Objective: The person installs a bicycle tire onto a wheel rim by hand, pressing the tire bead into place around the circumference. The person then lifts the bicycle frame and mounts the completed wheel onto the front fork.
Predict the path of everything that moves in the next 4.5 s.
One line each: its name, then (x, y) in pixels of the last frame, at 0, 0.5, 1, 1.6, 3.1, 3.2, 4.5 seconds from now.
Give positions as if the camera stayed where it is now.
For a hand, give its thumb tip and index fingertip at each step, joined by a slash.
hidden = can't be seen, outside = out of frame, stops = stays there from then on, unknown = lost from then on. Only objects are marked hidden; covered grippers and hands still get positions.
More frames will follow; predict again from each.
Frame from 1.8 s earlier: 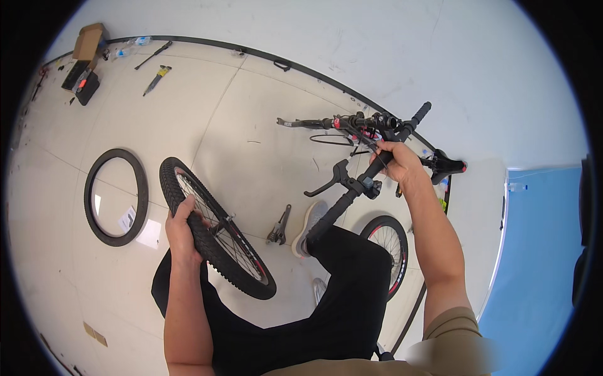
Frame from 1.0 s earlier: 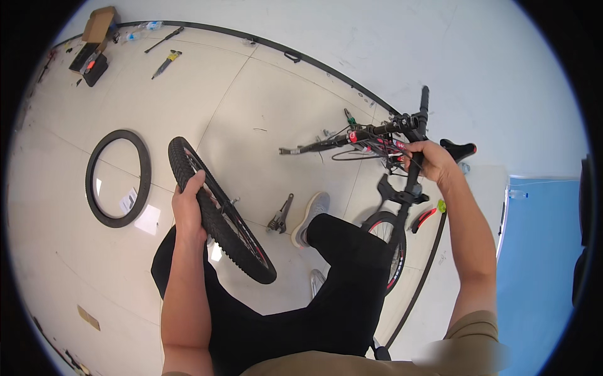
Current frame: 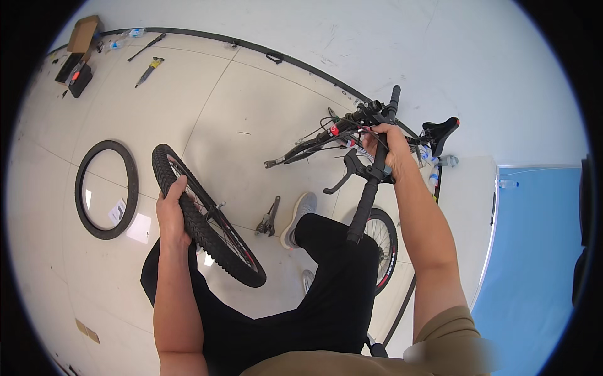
black and red bicycle frame with handlebar and fork: (369, 124) (368, 129) (370, 137) (374, 144) (368, 142) (377, 146) (378, 144)
left hand: (181, 175)/(186, 189) (181, 175)/(187, 188) (181, 175)/(184, 189) (179, 174)/(181, 187) (177, 170)/(178, 184) stops
right hand: (374, 126)/(372, 129) (369, 134)/(361, 129) (338, 130)/(347, 132) (344, 129)/(350, 133) (338, 141)/(347, 143) (339, 141)/(347, 143) (344, 151)/(342, 148)

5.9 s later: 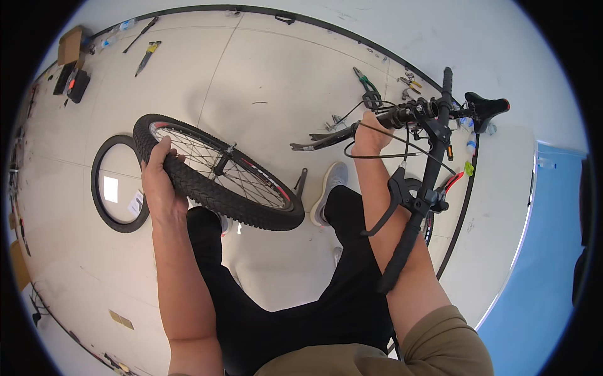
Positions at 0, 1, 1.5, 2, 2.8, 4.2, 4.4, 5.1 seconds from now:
bicycle wheel with knobby black tire: (220, 171) (228, 165) (229, 169) (221, 194) (221, 196) (206, 195) (208, 197) (216, 196)
black and red bicycle frame with handlebar and fork: (415, 115) (413, 115) (403, 109) (406, 111) (413, 110) (406, 113) stops
left hand: (167, 139)/(167, 142) (182, 129)/(156, 106) (197, 136)/(197, 120) (176, 200)/(175, 183) (308, 140)/(292, 125) (294, 226)/(280, 211) (298, 227)/(288, 203) (272, 256)/(273, 227)
right hand: (366, 108)/(378, 111) (365, 112)/(371, 117) (354, 107)/(367, 106) (359, 107)/(364, 106) (360, 105)/(367, 111) (356, 104)/(386, 107) (351, 104)/(383, 107) (362, 103)/(379, 104)

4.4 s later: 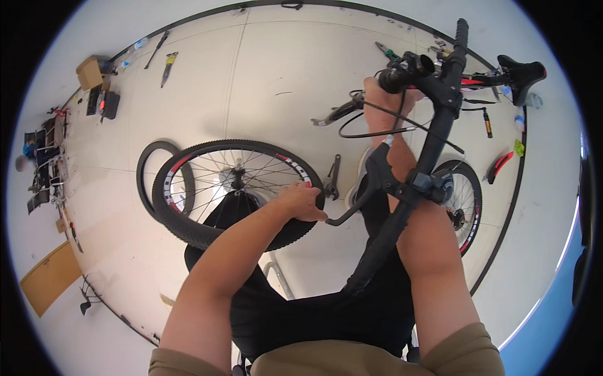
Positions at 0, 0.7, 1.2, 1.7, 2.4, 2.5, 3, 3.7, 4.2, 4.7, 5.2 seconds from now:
bicycle wheel with knobby black tire: (236, 190) (241, 190) (251, 194) (243, 196) stops
black and red bicycle frame with handlebar and fork: (426, 81) (425, 80) (421, 81) (410, 75) (418, 76) (429, 85) (419, 88) (424, 93) (411, 86) (399, 85) (415, 84)
left hand: (322, 218)/(315, 193) (288, 247)/(292, 218) (299, 253)/(296, 222) (375, 206)/(364, 202) (367, 165)/(370, 182) (374, 178)/(376, 194) (315, 136)/(301, 123) (344, 120)/(328, 115) (341, 119)/(336, 121) (277, 187)/(273, 164) (227, 238)/(225, 208)
right hand: (365, 83)/(403, 81) (375, 79)/(395, 79) (362, 78)/(363, 81) (351, 73)/(355, 79) (419, 67)/(413, 67) (420, 73)/(407, 72) (420, 74)/(401, 72) (444, 141)/(452, 152) (406, 76)/(388, 75) (408, 76)/(391, 76) (426, 79)/(412, 79)

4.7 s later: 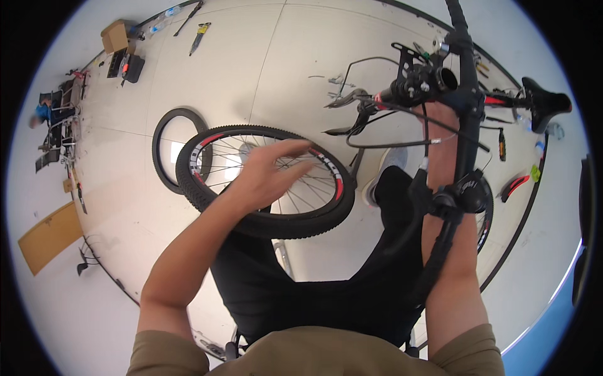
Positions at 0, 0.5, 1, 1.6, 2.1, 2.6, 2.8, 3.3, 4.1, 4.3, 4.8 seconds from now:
bicycle wheel with knobby black tire: (266, 181) (271, 168) (237, 125) (222, 93) (229, 88) (263, 87) (263, 97) (266, 98) (267, 100) (266, 106) (266, 110)
black and red bicycle frame with handlebar and fork: (443, 89) (458, 92) (473, 94) (476, 104) (475, 111) (474, 116) (473, 123) (454, 125) (447, 126) (442, 131) (437, 132)
left hand: (309, 167)/(306, 143) (246, 212)/(250, 180) (188, 134)/(192, 127) (183, 92)/(191, 85) (198, 85)/(207, 77) (223, 86)/(228, 79) (216, 101)/(224, 94) (229, 102)/(238, 94) (234, 104)/(244, 96) (234, 112)/(242, 103) (236, 116)/(243, 108)
right hand: (452, 83)/(436, 80) (470, 90)/(456, 87) (471, 84)/(458, 83) (478, 82)/(468, 83) (479, 83)/(471, 86) (465, 86)/(462, 88) (466, 83)/(465, 94) (463, 92)/(466, 105) (458, 92)/(456, 105) (460, 96)/(457, 104) (452, 96)/(448, 108)

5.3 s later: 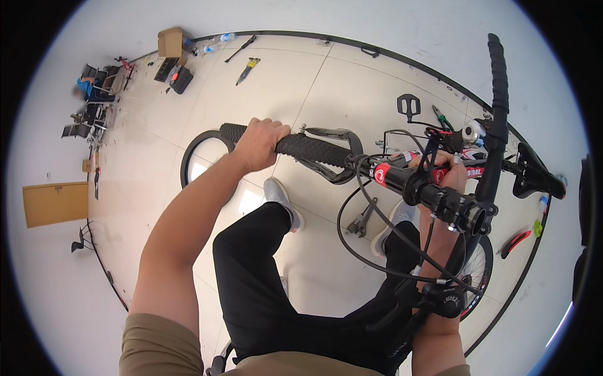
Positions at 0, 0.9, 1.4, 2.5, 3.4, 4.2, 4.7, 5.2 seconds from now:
bicycle wheel with knobby black tire: (298, 147) (295, 133) (295, 151) (302, 129) (299, 127) (300, 124) (300, 125) (305, 130)
black and red bicycle frame with handlebar and fork: (433, 179) (441, 172) (419, 185) (437, 137) (437, 129) (432, 92) (418, 83) (424, 90)
left hand: (275, 145)/(283, 139) (281, 133)/(290, 125) (273, 151)/(280, 144) (279, 114)/(289, 107) (293, 108)/(301, 103) (294, 105)/(300, 100) (296, 109)/(302, 102) (297, 119)/(299, 106)
right hand: (444, 151)/(442, 160) (445, 150)/(445, 157) (435, 154)/(430, 163) (447, 123)/(434, 124) (443, 256)/(480, 214) (467, 197)/(486, 157) (476, 169)/(490, 127) (481, 145)/(483, 113)

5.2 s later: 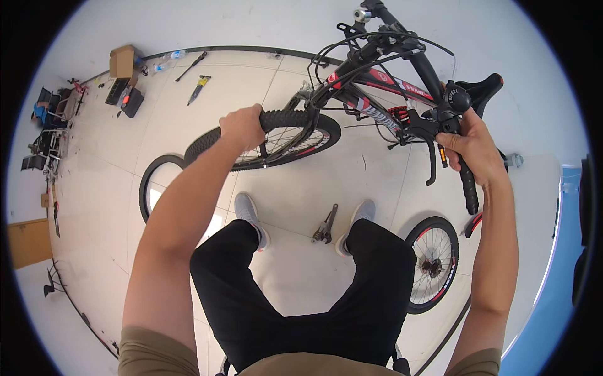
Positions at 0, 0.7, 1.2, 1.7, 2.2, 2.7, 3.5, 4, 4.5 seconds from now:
bicycle wheel with knobby black tire: (264, 141) (268, 151) (284, 175) (292, 194) (296, 192) (293, 200) (296, 199) stops
black and red bicycle frame with handlebar and fork: (382, 92) (367, 86) (379, 95) (390, 112) (386, 108) (391, 124) (381, 123) (375, 122) (377, 126)
left hand: (255, 130)/(256, 118) (264, 149)/(266, 141) (278, 182)/(278, 175) (287, 211)/(285, 201) (298, 193)/(286, 140) (307, 188)/(300, 131) (308, 170)/(306, 121) (308, 166)/(302, 118) (312, 173)/(305, 124)
right hand: (439, 135)/(438, 107) (440, 105)/(436, 83) (458, 104)/(448, 74) (457, 107)/(449, 88) (455, 103)/(455, 86) (468, 121)/(469, 111) unknown

